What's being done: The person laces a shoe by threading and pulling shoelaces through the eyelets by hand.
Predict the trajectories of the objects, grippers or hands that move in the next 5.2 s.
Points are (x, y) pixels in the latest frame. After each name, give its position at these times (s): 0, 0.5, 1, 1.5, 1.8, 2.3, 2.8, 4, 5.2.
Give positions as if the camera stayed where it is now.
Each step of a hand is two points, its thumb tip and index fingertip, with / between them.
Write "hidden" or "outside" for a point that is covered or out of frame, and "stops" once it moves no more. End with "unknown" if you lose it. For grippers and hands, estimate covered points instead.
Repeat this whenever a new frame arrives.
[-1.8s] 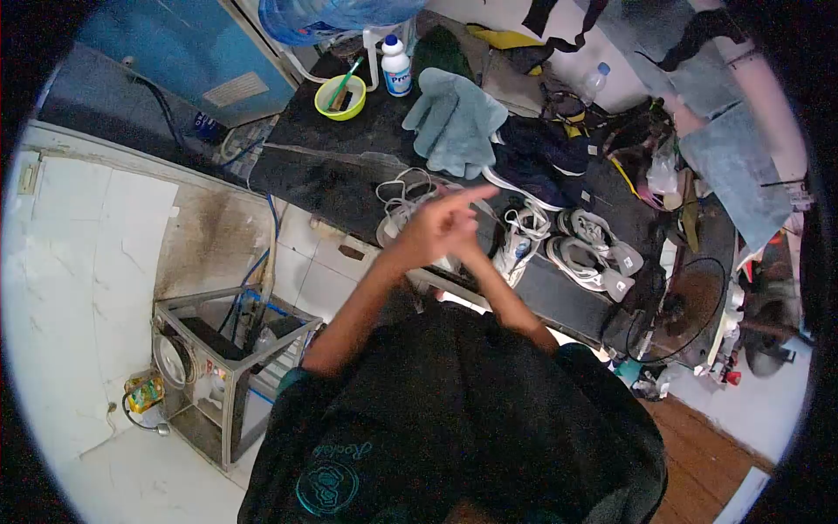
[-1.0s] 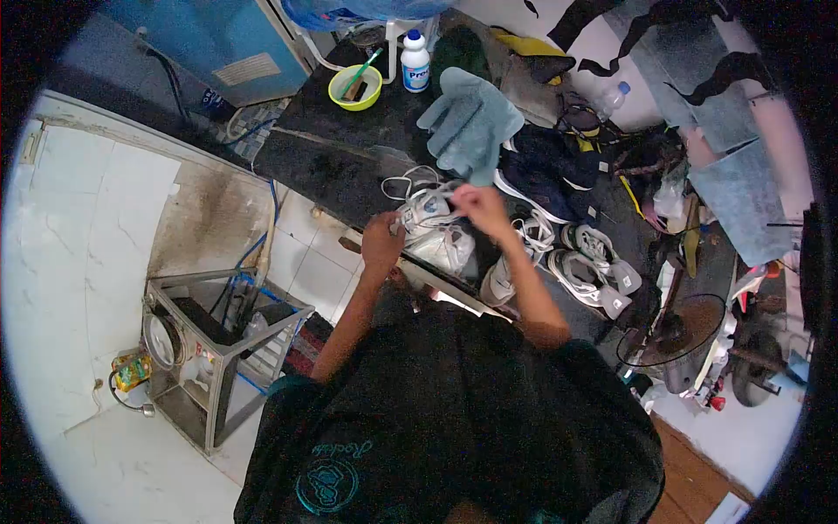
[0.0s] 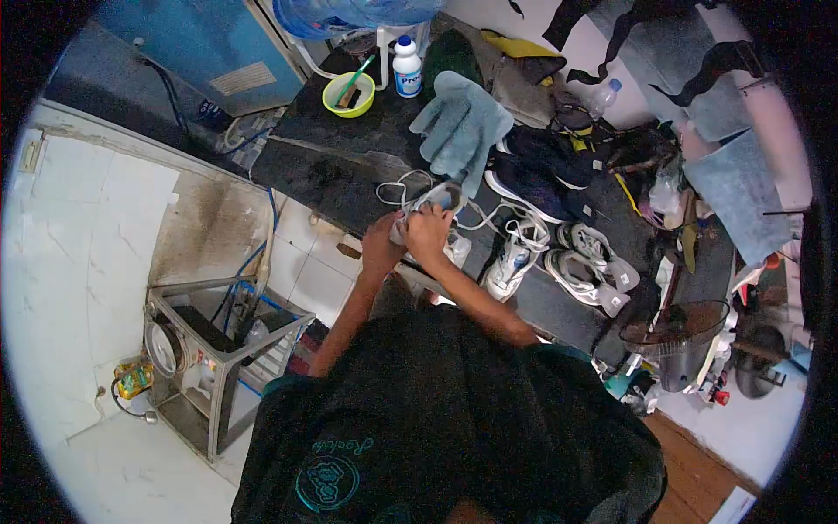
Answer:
white sneaker with blue tongue label: (426, 210) (429, 210) (426, 207) (430, 210) (437, 213) (444, 218) hidden hidden (435, 213)
white shoelace: (414, 198) (413, 198) (415, 197) (423, 205) (433, 211) (458, 209) hidden hidden (419, 206)
left hand: (406, 242)/(401, 214) (408, 245)/(402, 215) (407, 245)/(402, 215) (411, 236)/(411, 216) (417, 228)/(419, 209) (485, 269)/(495, 255) (567, 379)/(577, 373) (589, 364)/(594, 359) (413, 245)/(405, 221)
right hand: (403, 224)/(412, 221) (407, 230)/(414, 226) (403, 234)/(412, 233) (408, 219)/(415, 221) (405, 236)/(411, 236) (413, 228)/(417, 223) (520, 341)/(521, 339) (487, 403)/(474, 401) (406, 236)/(416, 231)

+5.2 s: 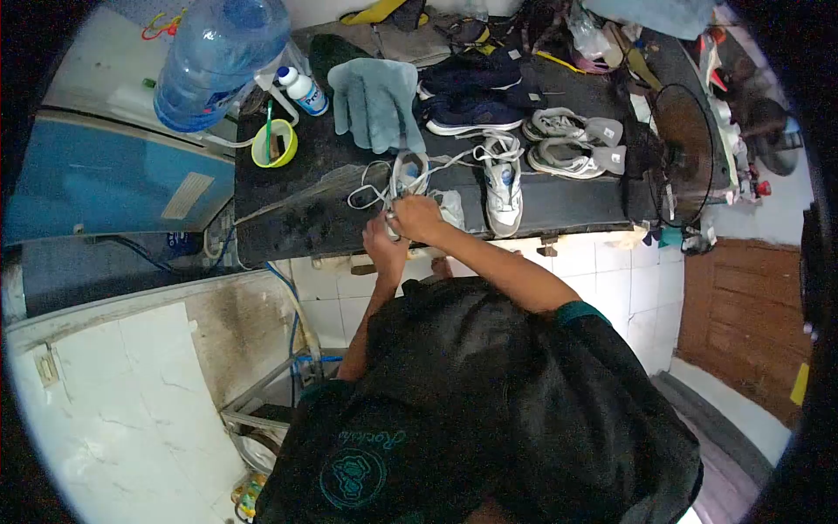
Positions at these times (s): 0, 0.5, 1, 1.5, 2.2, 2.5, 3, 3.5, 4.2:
white shoelace: (388, 190) (385, 192) (386, 196) (376, 232) (355, 260) (369, 177) (385, 186) stops
left hand: (407, 226)/(387, 211) (411, 229)/(389, 210) (409, 231)/(389, 209) (414, 226)/(393, 211) (413, 224)/(390, 205) (409, 223)/(394, 212) (405, 227)/(397, 212) (423, 230)/(397, 191) (419, 227)/(392, 194)
right hand: (394, 222)/(401, 212) (401, 228)/(406, 223) (408, 237)/(413, 238) (380, 291)/(371, 290) (351, 340)/(341, 338) (384, 158)/(374, 139) (411, 220)/(409, 214) (416, 229)/(412, 213) (413, 223)/(416, 217)

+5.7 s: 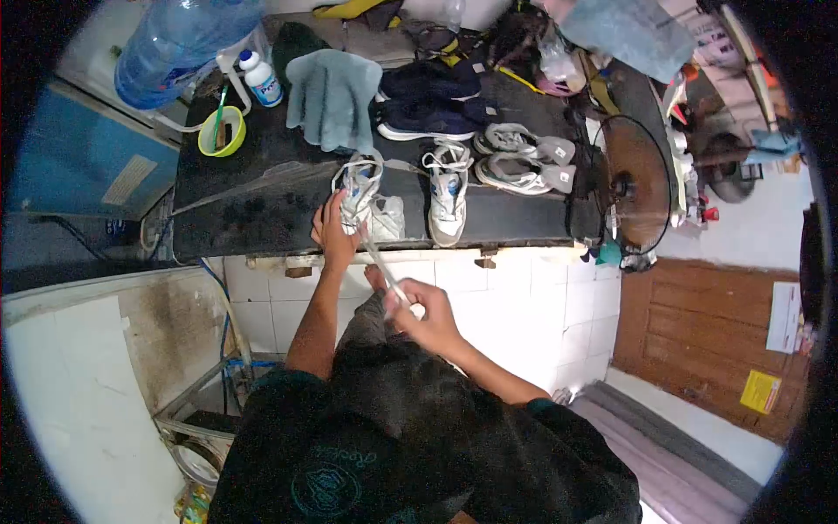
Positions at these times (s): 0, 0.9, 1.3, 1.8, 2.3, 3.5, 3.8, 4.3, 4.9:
white sneaker with blue tongue label: (357, 194) (369, 191) (369, 190) (370, 191) (376, 191) (368, 190) (371, 187) (368, 182) (374, 188)
white shoelace: (377, 259) (376, 263) (312, 266) (431, 115) (391, 134) (378, 254) (448, 389) (462, 411) (493, 397)
left hand: (364, 224)/(343, 193) (369, 231)/(356, 196) (371, 230)/(358, 194) (372, 232)/(353, 193) (362, 223)/(351, 192) (374, 228)/(357, 197) (376, 231)/(361, 200) (375, 224)/(357, 189) (377, 223)/(361, 195)
right hand: (389, 302)/(389, 302) (377, 299)/(372, 301) (292, 365)/(302, 360) (428, 168)/(435, 136) (358, 225)/(362, 221) (384, 307)/(391, 313) (497, 484)/(501, 490) (546, 508)/(535, 493) (536, 489)/(522, 496)

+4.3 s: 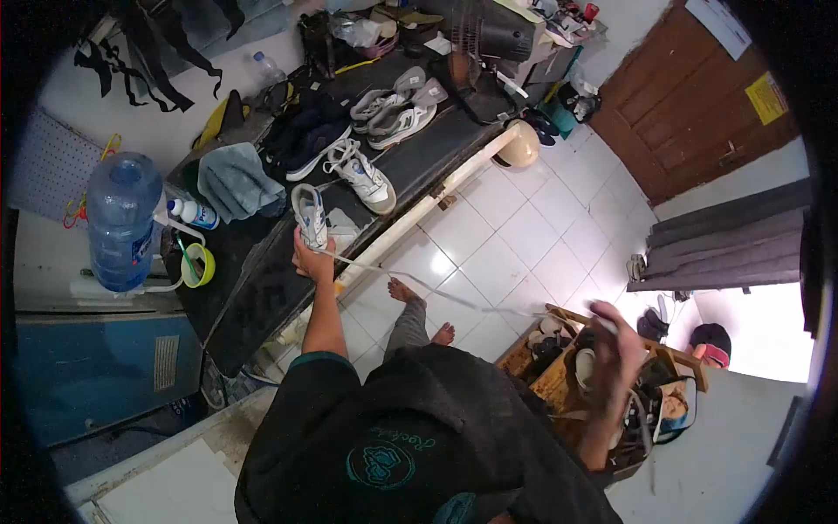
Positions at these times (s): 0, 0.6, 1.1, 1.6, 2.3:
white shoelace: (439, 292) (469, 266) (490, 247) (423, 263) (409, 209)
left hand: (330, 238)/(299, 225) (322, 233)/(295, 223) (410, 303)/(409, 312) (302, 309)/(300, 324) (224, 412)/(233, 417)
right hand: (623, 330)/(601, 325) (583, 314)/(580, 335) (598, 162)/(583, 176) (593, 174)/(605, 190) (601, 140)/(613, 153)

